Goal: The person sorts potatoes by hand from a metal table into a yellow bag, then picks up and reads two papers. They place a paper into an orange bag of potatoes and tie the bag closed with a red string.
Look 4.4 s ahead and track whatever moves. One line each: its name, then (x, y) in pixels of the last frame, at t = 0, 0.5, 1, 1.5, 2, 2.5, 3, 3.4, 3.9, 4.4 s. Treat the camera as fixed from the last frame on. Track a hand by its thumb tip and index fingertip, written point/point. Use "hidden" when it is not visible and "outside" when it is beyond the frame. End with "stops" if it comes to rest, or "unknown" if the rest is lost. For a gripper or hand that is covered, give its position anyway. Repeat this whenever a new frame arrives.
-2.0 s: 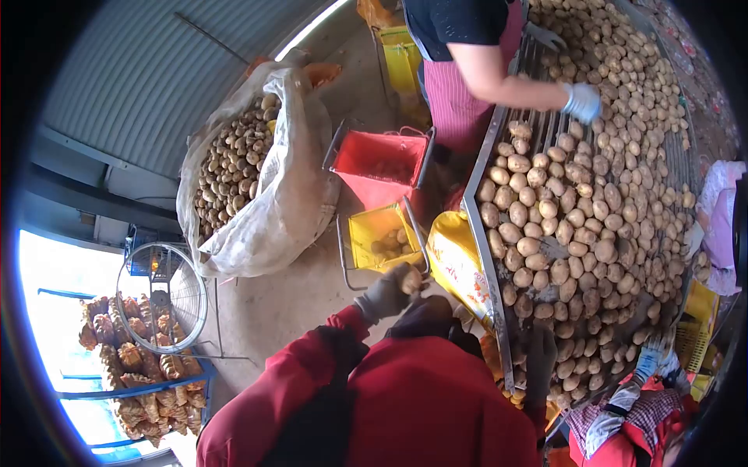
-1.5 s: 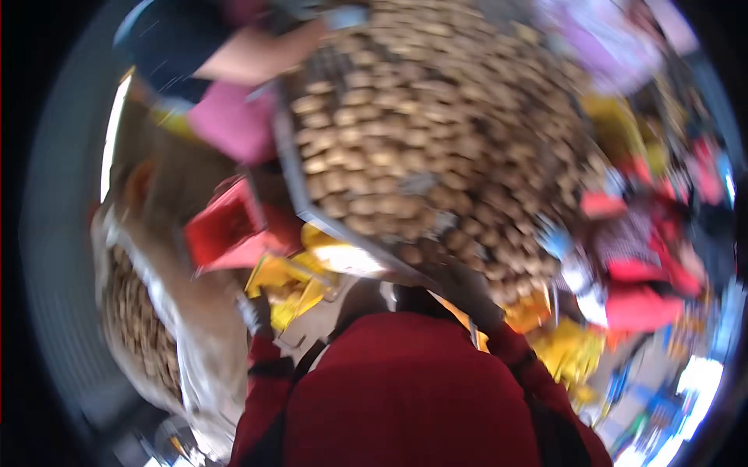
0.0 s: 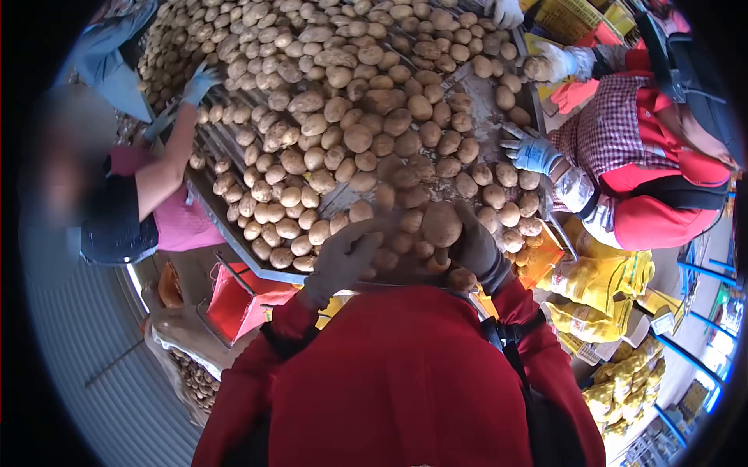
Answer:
large round potato: (441, 224) (408, 240) (391, 247) (397, 253) (399, 229) (329, 253) (326, 257) (328, 310) hidden hidden
left hand: (375, 241)/(381, 227) (399, 244)/(395, 221) (393, 264)/(391, 214) (368, 235)/(369, 223) (376, 222)/(395, 210) (351, 266)/(329, 230) (304, 243)/(339, 232) (324, 311)/(321, 288) (279, 351)/(281, 346) (331, 225)/(327, 205)
right hand: (445, 223)/(432, 206) (427, 237)/(396, 225) (387, 291)/(395, 218) (389, 278)/(399, 222) (442, 254)/(441, 206) (485, 276)/(482, 263) (354, 261)/(341, 230) (357, 227)/(352, 217) (374, 253)/(368, 237) (418, 264)/(411, 242)

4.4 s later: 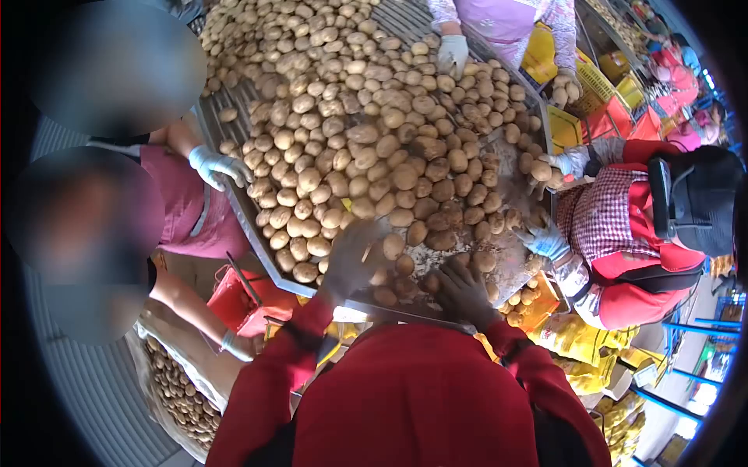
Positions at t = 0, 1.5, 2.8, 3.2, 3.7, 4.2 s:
yellow mesh bag of potatoes: (335, 339) (335, 339) (342, 320) (328, 342) (324, 346) (335, 333)
left hand: (378, 244)/(378, 226) (278, 358)/(289, 347) (313, 359)/(305, 346) (322, 366)/(321, 367) (324, 365)/(321, 363) (333, 378)/(329, 373)
right hand: (440, 295)/(438, 274) (407, 257)/(406, 237) (321, 372)/(317, 364) (310, 421)/(308, 415) (319, 427)/(312, 425) (330, 365)/(331, 369)

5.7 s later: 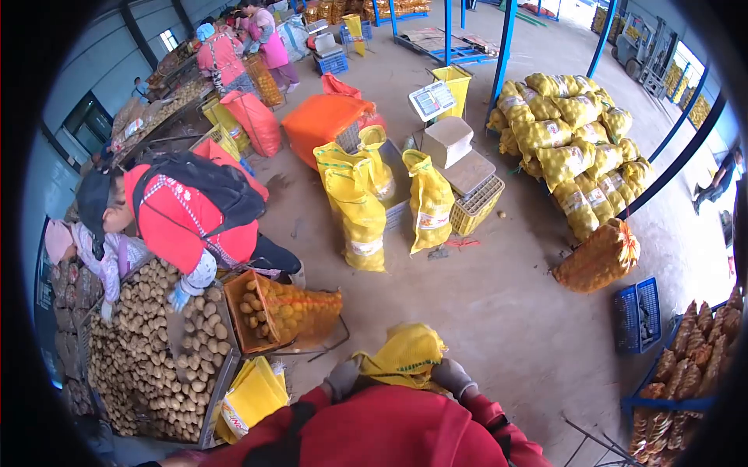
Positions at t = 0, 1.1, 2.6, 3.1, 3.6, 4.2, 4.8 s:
yellow mesh bag of potatoes: (404, 355) (402, 222) (402, 207) (397, 215) stops
left hand: (358, 368)/(358, 359) (371, 210)/(372, 209) (377, 182)/(377, 183) (419, 296)/(423, 307) (439, 392)/(441, 389) (407, 409)/(408, 409) (213, 417)/(220, 416)
right hand: (436, 377)/(437, 375) (424, 209)/(423, 212) (423, 182)/(421, 186) (458, 183)/(459, 193) (426, 250)/(425, 245) (373, 285)/(373, 283) (253, 316)/(249, 320)

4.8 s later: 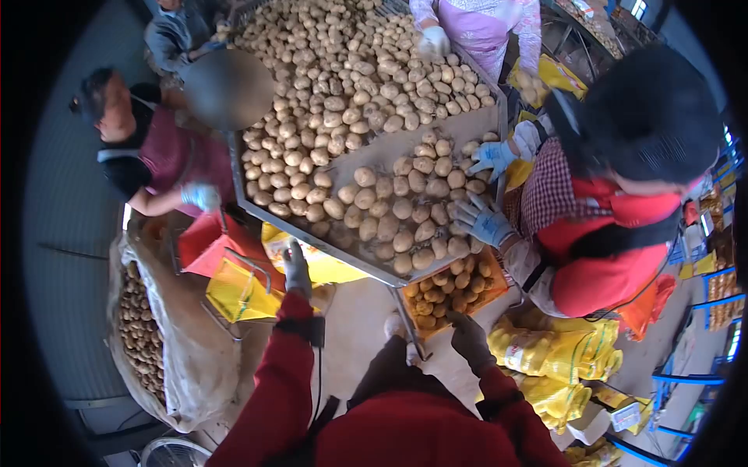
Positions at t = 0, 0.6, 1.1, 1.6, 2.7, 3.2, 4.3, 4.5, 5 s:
orange mesh bag of potatoes: (453, 292) (453, 292) (453, 292) (453, 292) (453, 292) (453, 292) (429, 282) (433, 274) (437, 276)
left hand: (292, 242)/(297, 245) (299, 224)/(296, 232) (298, 224)/(297, 234) (298, 223)/(298, 232) (439, 250)/(438, 234) (376, 226)/(383, 200) (449, 307)/(443, 310) (455, 308)/(451, 306) (399, 315)/(396, 314)
right hand: (457, 327)/(451, 317) (408, 225)/(408, 203) (402, 271)/(397, 260) (409, 268)/(405, 254) (501, 275)/(500, 284) (498, 276)/(495, 284) (508, 283)/(512, 280) (440, 277)/(440, 268) (476, 291)/(490, 282)

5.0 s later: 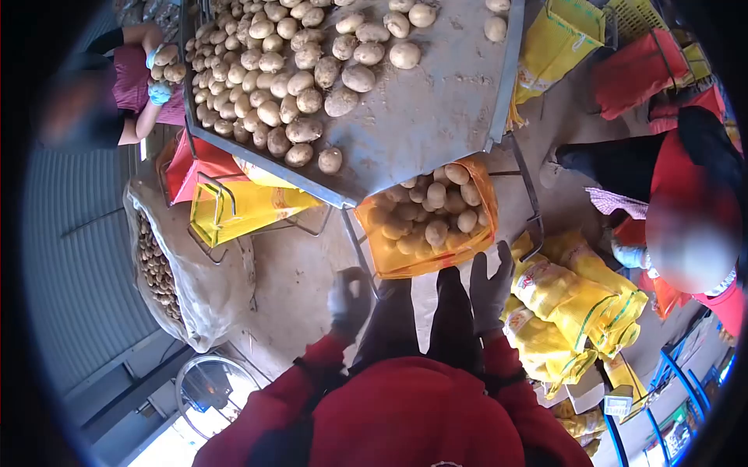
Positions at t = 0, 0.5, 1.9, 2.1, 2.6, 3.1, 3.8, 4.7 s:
orange mesh bag of potatoes: (429, 219) (426, 218) (449, 214) (449, 219) (446, 218) (455, 226) (450, 344) (407, 453)
left hand: (362, 277)/(361, 273) (387, 314)/(398, 291) (410, 200)/(388, 176) (413, 189)/(396, 175) (402, 184)/(403, 188) (419, 169)/(427, 178) (466, 307)/(465, 312) outside/(435, 464)
right hand: (479, 256)/(504, 244) (453, 252)/(449, 250) (465, 266)/(466, 266) (477, 275)/(477, 275) (473, 279)/(476, 277) (454, 287)/(453, 288) (421, 379)/(421, 374) (381, 452)/(376, 444)

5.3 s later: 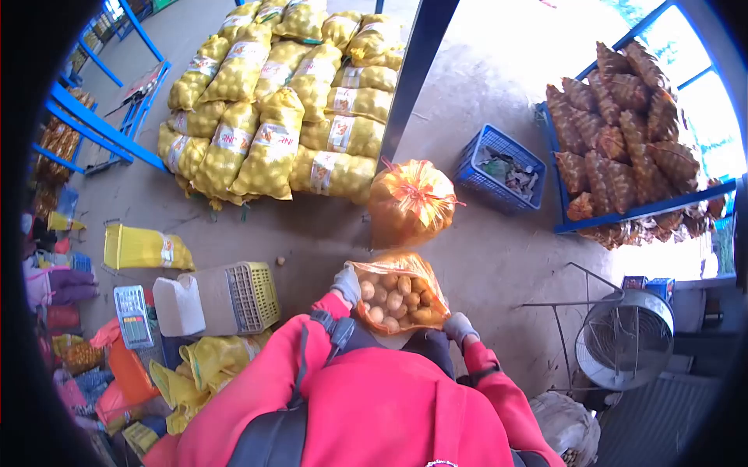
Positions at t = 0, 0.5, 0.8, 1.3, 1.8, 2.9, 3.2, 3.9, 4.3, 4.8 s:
orange mesh bag of potatoes: (397, 295) (397, 284) (414, 278) (406, 278) (413, 279) stops
white sheet of paper: (491, 167) (491, 167) (491, 167) (491, 167) (491, 167) (491, 167) (491, 167) (491, 167) (487, 166) (516, 151)
left hand: (356, 264)/(358, 270) (377, 286)/(362, 286) (402, 296)/(392, 295) (383, 312)/(377, 311) (367, 391)/(367, 391) (335, 299)/(328, 289) (407, 36)/(383, 16) (381, 4)/(341, 11) (380, 11)/(339, 23) (413, 12)/(374, 23)
right hand: (444, 332)/(446, 329) (467, 302)/(468, 301) (483, 286)/(482, 284) (471, 284)/(472, 284) (613, 364)/(592, 373) (605, 246)/(607, 236) (563, 210)/(558, 214) (477, 174)/(475, 169) (478, 165)/(478, 163) (530, 147)/(526, 145)

